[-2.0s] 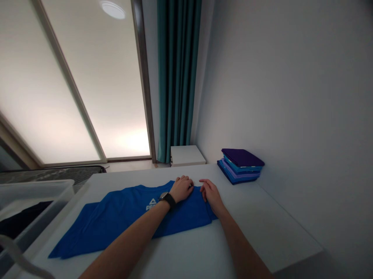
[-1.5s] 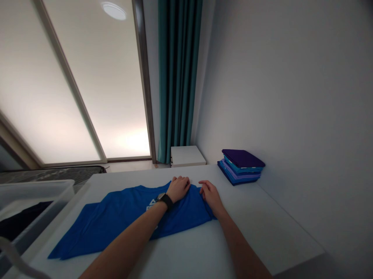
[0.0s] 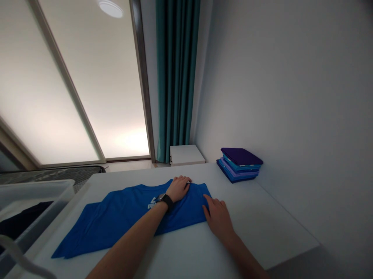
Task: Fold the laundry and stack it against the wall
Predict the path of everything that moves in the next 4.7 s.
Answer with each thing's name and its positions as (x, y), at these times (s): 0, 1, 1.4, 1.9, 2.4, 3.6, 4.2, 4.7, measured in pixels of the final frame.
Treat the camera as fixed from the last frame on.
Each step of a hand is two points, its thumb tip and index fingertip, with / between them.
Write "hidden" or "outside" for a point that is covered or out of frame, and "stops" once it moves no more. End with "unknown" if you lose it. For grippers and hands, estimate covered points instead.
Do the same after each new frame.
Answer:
blue T-shirt with white logo: (145, 212) (148, 210) (143, 210) (153, 212) stops
left hand: (189, 184)/(191, 183) (195, 184)/(198, 184) (190, 188)/(193, 180) (141, 189)/(144, 181) (115, 193)/(117, 192) (108, 195)/(111, 190) (110, 194)/(115, 190) (110, 196)/(115, 195)
right hand: (206, 203)/(203, 196) (202, 209)/(198, 200) (199, 213)/(197, 198) (198, 213)/(197, 199) (190, 186)/(188, 179) (190, 183)/(192, 185) (193, 184)/(195, 184) (191, 185)/(187, 187)

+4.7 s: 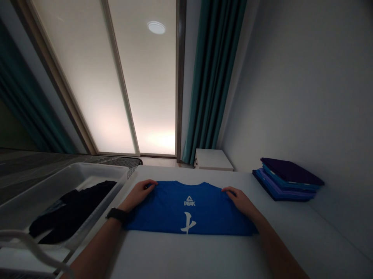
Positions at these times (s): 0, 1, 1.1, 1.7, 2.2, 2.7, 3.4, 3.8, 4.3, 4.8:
left hand: (156, 185)/(158, 185) (142, 197)/(139, 202) (146, 192)/(142, 198) (145, 192)/(144, 199) (152, 186)/(149, 191) (151, 187)/(151, 188) (149, 191)/(150, 188) (150, 189)/(151, 185) (148, 189)/(148, 190) (147, 185)/(147, 189)
right hand: (228, 191)/(222, 193) (238, 200)/(236, 204) (234, 193)/(233, 199) (231, 199)/(235, 203) (224, 192)/(226, 193) (225, 192)/(224, 195) (228, 194)/(225, 194) (233, 198)/(226, 190) (232, 194)/(232, 198) (232, 194)/(239, 201)

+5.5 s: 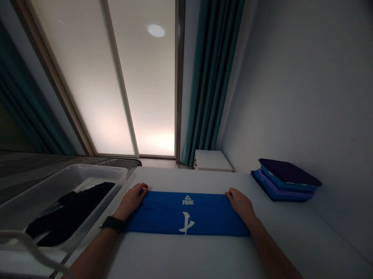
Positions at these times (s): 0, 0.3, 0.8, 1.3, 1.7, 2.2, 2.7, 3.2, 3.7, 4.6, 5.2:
left hand: (148, 189)/(149, 190) (148, 190)/(150, 186) (147, 190)/(151, 188) (147, 190)/(151, 188) (145, 191)/(150, 189) (140, 188)/(143, 186) (137, 203)/(140, 198) (129, 217)/(136, 213) (127, 218)/(134, 219) (172, 191)/(174, 193) (165, 192)/(166, 194)
right hand: (227, 193)/(229, 198) (228, 191)/(225, 193) (231, 190)/(228, 189) (233, 193)/(228, 194) (234, 193)/(229, 194) (224, 194)/(220, 190) (177, 202)/(171, 199) (144, 190)/(146, 191) (150, 186)/(150, 185) (212, 193)/(212, 195) (220, 193)/(219, 196)

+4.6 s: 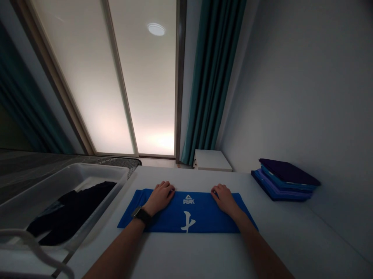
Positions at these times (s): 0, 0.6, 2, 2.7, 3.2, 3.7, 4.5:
left hand: (174, 191)/(174, 192) (166, 192)/(167, 193) (165, 190)/(166, 192) (191, 214)/(195, 199) (180, 212)/(179, 193) (152, 206)/(149, 191) (194, 214)/(194, 196)
right hand: (213, 193)/(212, 194) (220, 193)/(220, 195) (229, 192)/(224, 193) (193, 211)/(192, 196) (192, 211)/(193, 196) (191, 211)/(193, 196) (205, 206)/(208, 193)

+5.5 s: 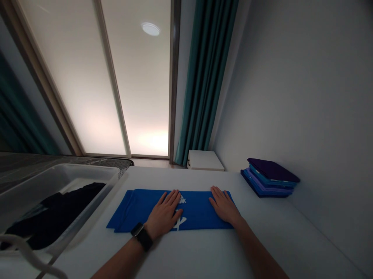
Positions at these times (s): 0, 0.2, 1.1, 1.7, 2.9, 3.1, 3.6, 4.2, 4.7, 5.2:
left hand: (182, 210)/(183, 194) (177, 212)/(178, 194) (185, 214)/(186, 197) (185, 215)/(187, 198) (175, 218)/(183, 200) (167, 221)/(177, 202) (166, 223)/(175, 202) (167, 223)/(175, 203) (167, 230)/(177, 209) (164, 229)/(177, 209)
right hand: (210, 198)/(211, 188) (210, 198)/(211, 188) (186, 215)/(185, 200) (186, 215)/(186, 200) (193, 209)/(196, 194) (193, 206)/(194, 191) (195, 198)/(197, 187) (193, 188)/(200, 181) (191, 184)/(197, 177) (190, 188)/(197, 181)

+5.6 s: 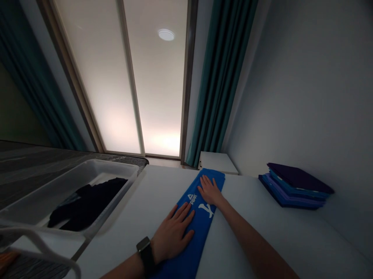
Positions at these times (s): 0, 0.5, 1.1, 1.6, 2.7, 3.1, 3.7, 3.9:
blue T-shirt with white logo: (199, 208) (199, 207) (201, 206) (202, 206) (201, 203) (201, 203) (200, 194) (199, 195)
left hand: (194, 232)/(198, 212) (188, 226)/(196, 208) (196, 226)/(199, 208) (199, 229)/(201, 209) (191, 231)/(196, 208) (193, 233)/(198, 210) (194, 209)/(195, 194) (193, 213)/(196, 197)

